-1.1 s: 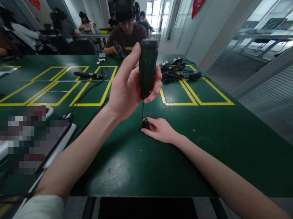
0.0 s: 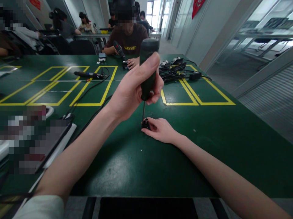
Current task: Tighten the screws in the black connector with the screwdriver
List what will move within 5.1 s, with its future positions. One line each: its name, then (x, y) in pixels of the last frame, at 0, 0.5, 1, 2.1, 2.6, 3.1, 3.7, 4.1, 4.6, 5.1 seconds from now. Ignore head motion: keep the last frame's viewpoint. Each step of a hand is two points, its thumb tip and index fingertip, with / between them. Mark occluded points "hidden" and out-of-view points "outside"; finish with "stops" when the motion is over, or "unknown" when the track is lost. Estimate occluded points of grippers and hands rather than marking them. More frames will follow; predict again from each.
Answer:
left hand: (161, 45)/(159, 82) (155, 32)/(166, 82) (150, 38)/(169, 78) (156, 34)/(163, 78) (152, 38)/(169, 74) (154, 51)/(159, 76) (155, 44)/(163, 75) (149, 39)/(164, 73) (152, 43)/(164, 75) (148, 27)/(164, 77)

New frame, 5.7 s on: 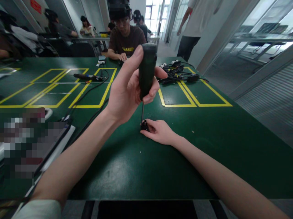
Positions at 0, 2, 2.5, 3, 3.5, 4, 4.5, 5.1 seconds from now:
green-handled screwdriver: (146, 78) hidden (145, 74) (147, 75) (150, 76) (147, 77) (141, 73) (139, 73)

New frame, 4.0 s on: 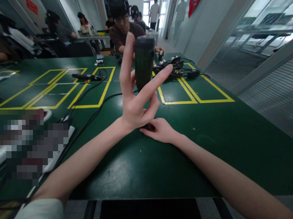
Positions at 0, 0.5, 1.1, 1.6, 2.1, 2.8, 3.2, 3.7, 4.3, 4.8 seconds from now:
green-handled screwdriver: (144, 73) (137, 69) (135, 69) (139, 68) (143, 74) (132, 71) (141, 72) (137, 71) (133, 72) (136, 75)
left hand: (160, 95)/(174, 69) (155, 79)/(162, 37) (170, 96)/(166, 39) (170, 90)/(166, 41) (167, 89)/(141, 40) (159, 56)/(164, 74) (132, 33)/(152, 84) (128, 35)/(163, 68) (151, 34)/(151, 77) (148, 39)/(143, 73)

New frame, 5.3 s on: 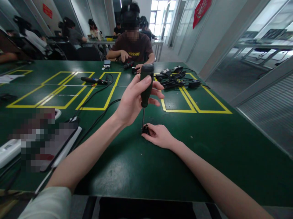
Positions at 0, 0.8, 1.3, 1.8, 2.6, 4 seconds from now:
left hand: (153, 70)/(157, 82) (140, 56)/(159, 86) (143, 56)/(156, 89) (146, 59)/(160, 84) (158, 65)/(161, 82) (143, 53)/(156, 89)

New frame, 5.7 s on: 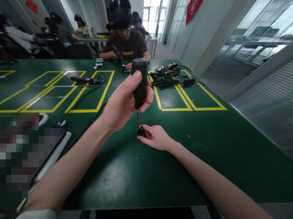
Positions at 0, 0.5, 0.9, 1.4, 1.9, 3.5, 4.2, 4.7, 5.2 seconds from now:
green-handled screwdriver: (140, 90) (140, 90) (141, 91) (139, 91) (141, 91) (142, 91) (129, 102) (125, 106) (130, 110)
left hand: (141, 59)/(152, 86) (138, 56)/(151, 86) (138, 57)/(155, 87) (145, 66)/(149, 85) (144, 60)/(154, 90) (154, 99)/(135, 67) unknown
right hand: (136, 138)/(141, 136) (136, 138)/(142, 136) (136, 138)/(142, 136) (137, 138)/(142, 136) (137, 138)/(142, 136) (139, 137)/(146, 138) (140, 136)/(139, 136) (138, 140)/(138, 131) (144, 140)/(144, 135)

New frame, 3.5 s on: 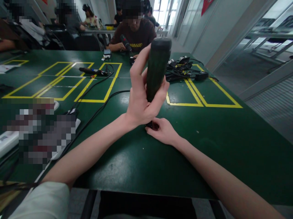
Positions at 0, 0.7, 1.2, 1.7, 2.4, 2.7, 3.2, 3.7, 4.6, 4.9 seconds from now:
green-handled screwdriver: (156, 76) (138, 93) (132, 97) (137, 102) (135, 102) (134, 99) (130, 78) (134, 73) (152, 72) (153, 72)
right hand: (145, 129)/(152, 130) (146, 128)/(145, 128) (144, 132)/(144, 123) (150, 132)/(150, 127) (150, 128)/(153, 126) (149, 127)/(150, 121) (149, 128)/(152, 124) (149, 128)/(152, 123) (149, 127)/(153, 124) (148, 127)/(149, 122)

